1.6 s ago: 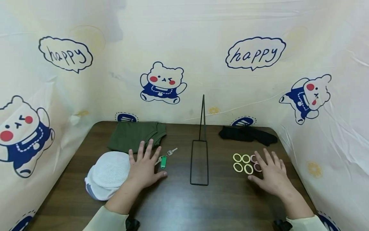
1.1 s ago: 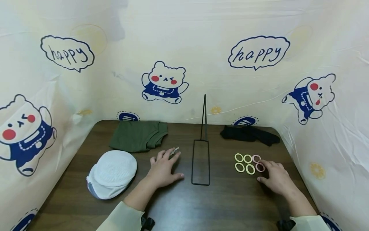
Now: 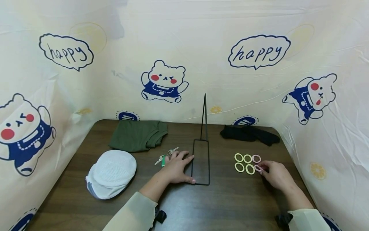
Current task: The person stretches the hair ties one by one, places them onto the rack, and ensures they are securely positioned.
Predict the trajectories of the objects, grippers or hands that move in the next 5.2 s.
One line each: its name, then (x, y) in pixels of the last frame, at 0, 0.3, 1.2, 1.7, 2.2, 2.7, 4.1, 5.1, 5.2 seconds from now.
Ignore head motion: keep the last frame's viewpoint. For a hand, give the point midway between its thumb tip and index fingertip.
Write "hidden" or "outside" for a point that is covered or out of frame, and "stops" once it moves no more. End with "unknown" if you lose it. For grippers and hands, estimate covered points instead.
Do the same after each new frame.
pink hair tie: (259, 168) (258, 164) (238, 146) (225, 143) (213, 143) (206, 140) (205, 107) (203, 101) (203, 101)
right hand: (254, 170) (255, 165) (235, 148) (222, 145) (211, 145) (202, 141) (200, 111) (206, 108) (208, 110)

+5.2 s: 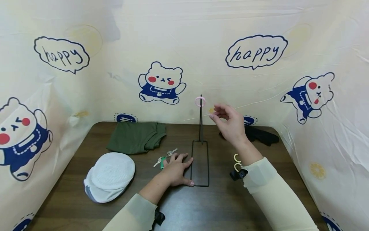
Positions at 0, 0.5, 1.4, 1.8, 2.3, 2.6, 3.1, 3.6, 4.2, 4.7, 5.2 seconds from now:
pink hair tie: hidden hidden hidden (255, 159) (255, 159) (256, 159) (257, 158) (257, 156) (250, 149) (240, 144) (229, 140)
right hand: (206, 111) (217, 124) (237, 140) (242, 147) (247, 153) (248, 157) (250, 157) (251, 155) (246, 149) (237, 145) (226, 143)

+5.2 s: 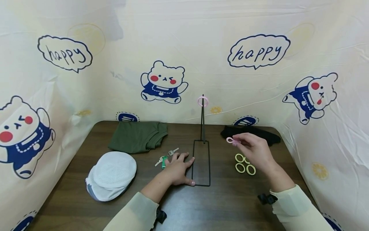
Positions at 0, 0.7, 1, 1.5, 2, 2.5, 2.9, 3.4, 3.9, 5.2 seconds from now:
pink hair tie: (231, 140) (220, 138) (216, 139) (207, 143) (205, 139) (205, 125) (205, 116) (205, 105) stops
right hand: (228, 142) (217, 141) (214, 144) (207, 147) (202, 143) (201, 129) (200, 119) (200, 109) (202, 109) (224, 136)

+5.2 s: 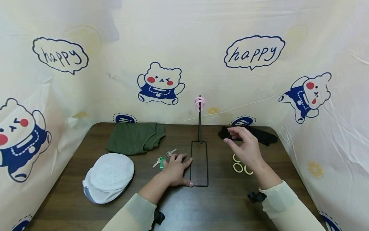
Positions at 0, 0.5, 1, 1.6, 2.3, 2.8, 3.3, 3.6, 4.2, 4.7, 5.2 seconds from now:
yellow hair tie: hidden (246, 159) (246, 159) (246, 159) (246, 158) (246, 156) (240, 149) (234, 145) (224, 139) (218, 139) (212, 142)
right hand: (221, 136) (231, 142) (240, 148) (241, 155) (241, 157) (242, 154) (237, 148) (231, 146) (222, 142) (216, 142) (210, 143)

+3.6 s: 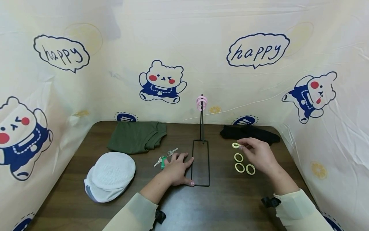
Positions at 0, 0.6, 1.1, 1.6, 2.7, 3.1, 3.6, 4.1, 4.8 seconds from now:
yellow hair tie: (236, 145) (227, 139) (220, 139) (214, 142) (204, 134) (204, 125) (204, 115) (205, 106) (201, 107)
right hand: (233, 146) (224, 141) (218, 141) (213, 143) (202, 138) (202, 129) (200, 119) (201, 108) (202, 116)

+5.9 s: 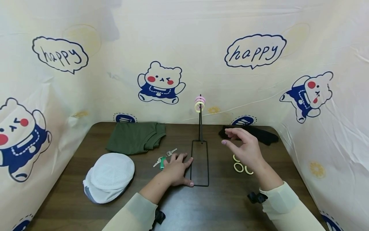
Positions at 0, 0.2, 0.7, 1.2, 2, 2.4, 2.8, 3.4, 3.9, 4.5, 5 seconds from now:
yellow hair tie: (248, 170) (248, 170) (248, 170) (248, 170) (248, 170) (249, 168) (249, 164) (244, 158) (236, 152) (225, 140) (217, 140)
right hand: (218, 137) (221, 142) (231, 151) (237, 158) (243, 168) (245, 166) (245, 162) (240, 157) (233, 152) (222, 142) (215, 142)

